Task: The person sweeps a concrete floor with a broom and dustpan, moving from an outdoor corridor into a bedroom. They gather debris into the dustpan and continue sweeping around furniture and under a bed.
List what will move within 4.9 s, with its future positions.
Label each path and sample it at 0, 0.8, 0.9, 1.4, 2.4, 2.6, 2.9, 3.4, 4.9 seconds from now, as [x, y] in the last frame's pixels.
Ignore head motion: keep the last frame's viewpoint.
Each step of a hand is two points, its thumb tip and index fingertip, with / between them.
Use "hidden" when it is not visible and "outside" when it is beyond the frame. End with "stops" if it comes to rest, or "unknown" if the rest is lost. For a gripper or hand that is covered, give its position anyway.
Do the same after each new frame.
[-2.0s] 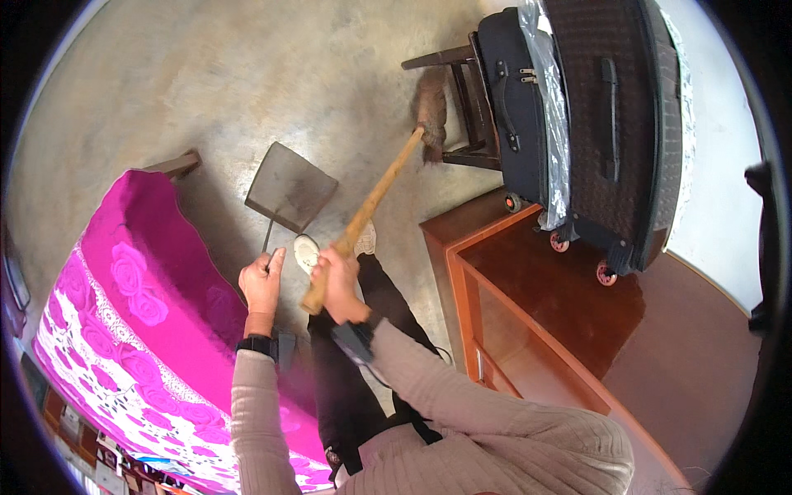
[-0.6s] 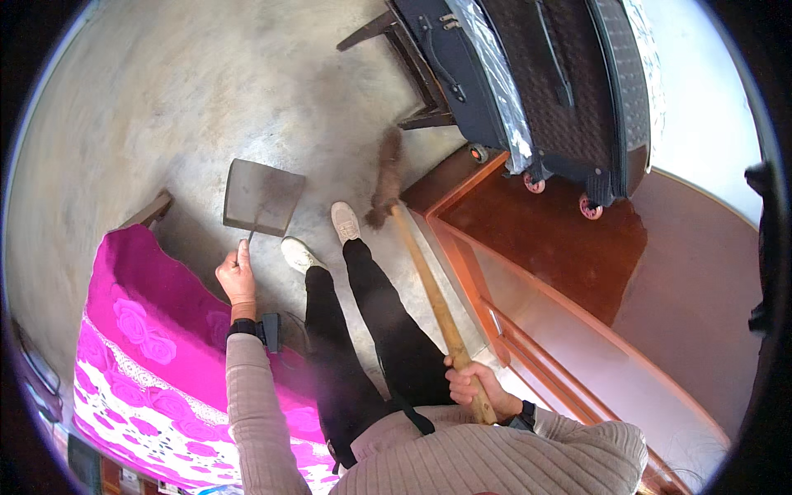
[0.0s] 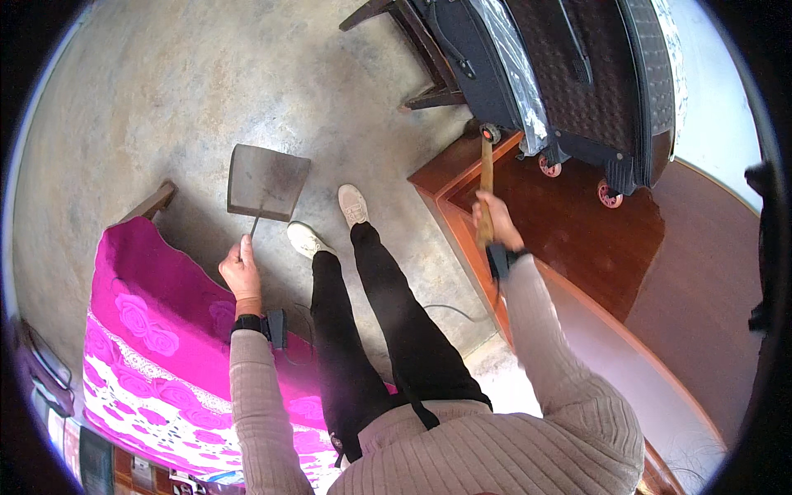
wooden-handled broom: [486, 173] [303, 228] [262, 225] [250, 201] outside outside outside hidden hidden
long-handled metal dustpan: [266, 184] [244, 214] [236, 225] [216, 264] [150, 95] [138, 72] [128, 58] [108, 65] hidden
left hand: [246, 237]/[246, 253] [259, 285]/[264, 308] [258, 293]/[269, 316] [252, 321]/[269, 343] [134, 209]/[148, 243] [112, 184]/[123, 216] [103, 143]/[109, 173] [85, 132]/[94, 154] unknown
right hand: [477, 194]/[476, 200] [293, 297]/[295, 306] [259, 295]/[265, 302] [309, 270]/[305, 279] outside outside outside outside unknown

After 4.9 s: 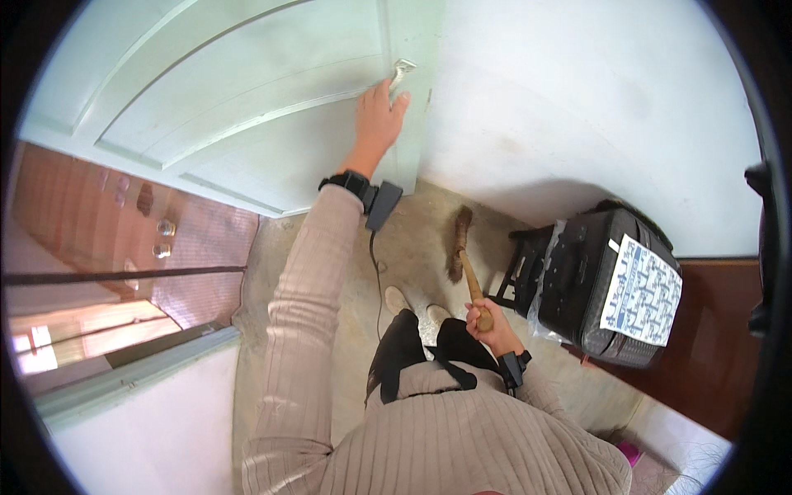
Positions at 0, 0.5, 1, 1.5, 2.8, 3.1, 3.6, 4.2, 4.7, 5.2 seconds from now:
wooden-handled broom: [469, 270] [483, 272] [499, 273] [479, 260] [381, 175] [357, 191] [319, 172] [334, 221] [359, 203] [368, 296]
pale green panelled door: [254, 105] [243, 100] [158, 294] [164, 337] [178, 307] stops
left hand: [406, 97]/[386, 82] [399, 143]/[384, 140] [294, 346]/[291, 335] [242, 452]/[234, 451] [336, 353]/[344, 352] [350, 354]/[359, 353] [362, 361]/[368, 359] [374, 364]/[381, 361] [374, 382]/[382, 379] [340, 421]/[346, 412]
right hand: [477, 302]/[473, 305] [486, 293]/[484, 297] [502, 302]/[499, 292] [455, 282]/[457, 276] [418, 193]/[418, 180] [398, 190]/[393, 187] [341, 174]/[343, 173] [373, 224]/[362, 214] [403, 201]/[400, 199] [404, 311]/[404, 305]

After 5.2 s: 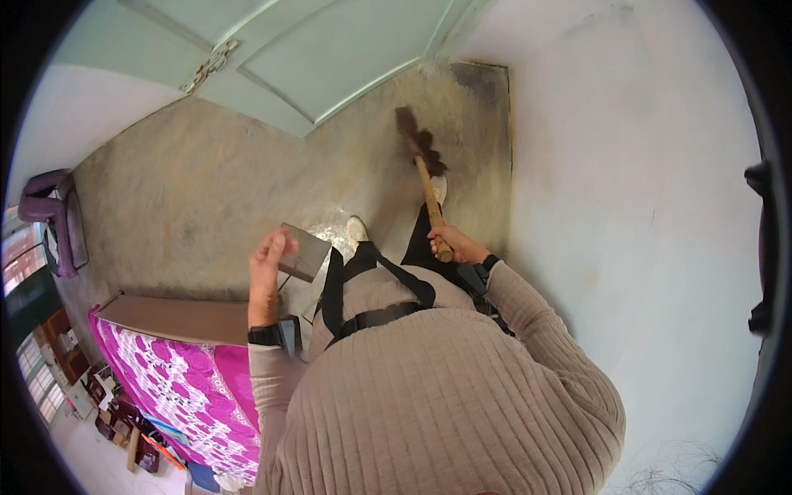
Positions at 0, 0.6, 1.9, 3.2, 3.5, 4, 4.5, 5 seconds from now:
wooden-handled broom: [427, 184] [426, 216] [455, 268] [531, 231] [570, 163] [634, 117] [678, 156] [567, 131]
pale green panelled door: [285, 49] [285, 49] outside hidden outside outside outside outside
right hand: [432, 232]/[433, 227] [436, 267]/[438, 259] [448, 318]/[447, 317] [504, 272]/[501, 270] [556, 192]/[555, 200] [633, 175]/[631, 175] [662, 297]/[654, 263] [562, 175]/[558, 165]

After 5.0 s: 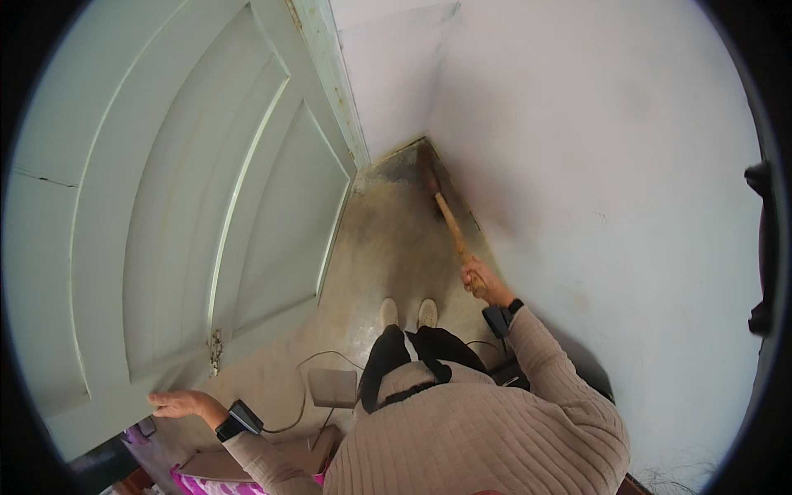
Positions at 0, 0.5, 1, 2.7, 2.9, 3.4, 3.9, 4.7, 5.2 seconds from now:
wooden-handled broom: [449, 219] [420, 225] [403, 216] [421, 284] [426, 285] [375, 405] [427, 393] [364, 397] [331, 384]
pale green panelled door: [179, 198] [188, 209] [195, 233] [182, 234] [176, 223] [115, 243] [245, 430] [146, 278] [154, 264]
left hand: [150, 398]/[150, 398] [149, 403]/[152, 406] [158, 408]/[153, 409] [160, 387]/[148, 381] [135, 389]/[126, 376] [117, 400]/[105, 381] [258, 457]/[233, 459] [558, 107]/[521, 27] [561, 111]/[542, 40]
right hand: [464, 267]/[462, 255] [456, 277]/[453, 258] [407, 261]/[411, 243] [429, 343]/[433, 330] [419, 340]/[430, 320] [360, 451]/[364, 445] [393, 413]/[384, 419] [296, 413]/[302, 411] [285, 411]/[298, 405]

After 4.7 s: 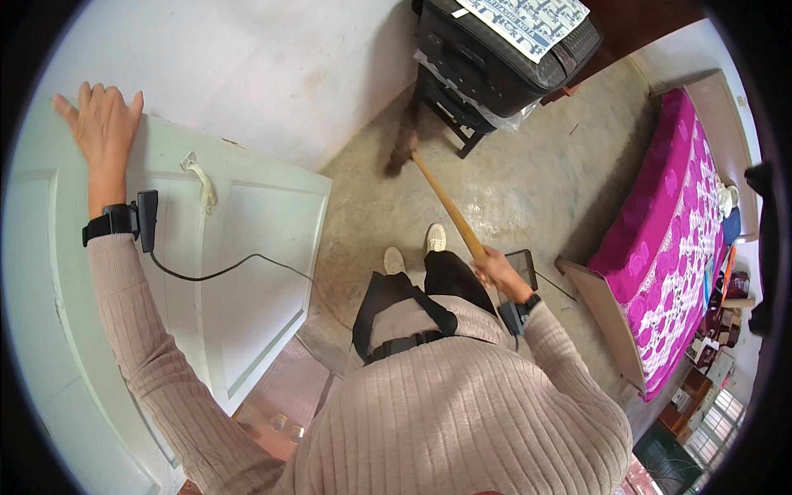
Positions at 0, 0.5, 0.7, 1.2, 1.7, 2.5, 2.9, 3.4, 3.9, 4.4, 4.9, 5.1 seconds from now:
wooden-handled broom: [437, 189] [427, 223] [417, 213] [477, 284] [496, 361] [458, 364] [469, 382] [526, 281] [500, 249] [445, 196] [495, 315] [503, 369]
long-handled metal dustpan: [522, 267] [522, 267] [522, 267] [522, 267] [522, 267] [520, 290] [518, 273] [432, 230] [377, 234] [377, 244] [391, 238] [401, 238]
pale green panelled door: [186, 297] [195, 301] [207, 295] [229, 290] [271, 261] stops
left hand: [131, 91]/[108, 111] [136, 89]/[113, 104] [136, 88]/[115, 98] [203, 115]/[187, 109] [448, 266]/[441, 254] [546, 298]/[549, 294] [517, 271]/[516, 266] [457, 260]/[439, 259] [368, 257]/[354, 264] [353, 265]/[344, 276] [373, 255]/[362, 261] [381, 251]/[369, 256]
right hand: [472, 260]/[472, 255] [470, 271]/[464, 258] [443, 265]/[441, 255] [481, 345]/[485, 334] [486, 423]/[496, 411] [410, 430]/[416, 422] [428, 452]/[430, 448] [507, 364]/[518, 348] [514, 335]/[519, 310] [452, 255]/[452, 259] [484, 381]/[479, 381] [478, 412]/[474, 409]

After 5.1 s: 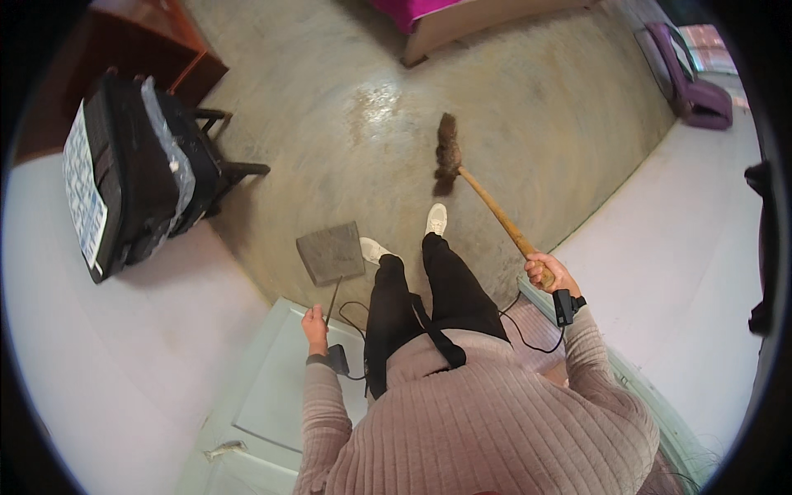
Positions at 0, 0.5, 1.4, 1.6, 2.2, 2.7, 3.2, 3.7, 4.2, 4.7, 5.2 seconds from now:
wooden-handled broom: [488, 200] [480, 195] [525, 83] [531, 70] [573, 105] [430, 21] outside outside [320, 51] [435, 159] [519, 198]
long-handled metal dustpan: [330, 254] [356, 222] [420, 123] [429, 114] [414, 108] [363, 127] [345, 117] [377, 116] [432, 124] [495, 152] [521, 149]
left hand: [316, 304]/[320, 317] [323, 253]/[324, 268] [420, 112]/[412, 128] [433, 97]/[425, 113] [398, 94]/[399, 116] [359, 115]/[369, 132] [355, 120]/[365, 133] [412, 115]/[429, 122] [493, 115]/[503, 117] [540, 124]/[543, 117] [559, 129]/[555, 118]
right hand: [527, 256]/[524, 255] [529, 257]/[515, 245] [557, 142]/[548, 137] [571, 125]/[567, 125] [612, 161]/[600, 148] [511, 47]/[490, 43] outside outside [380, 40]/[356, 38] [474, 123]/[443, 129] [503, 157]/[488, 167]

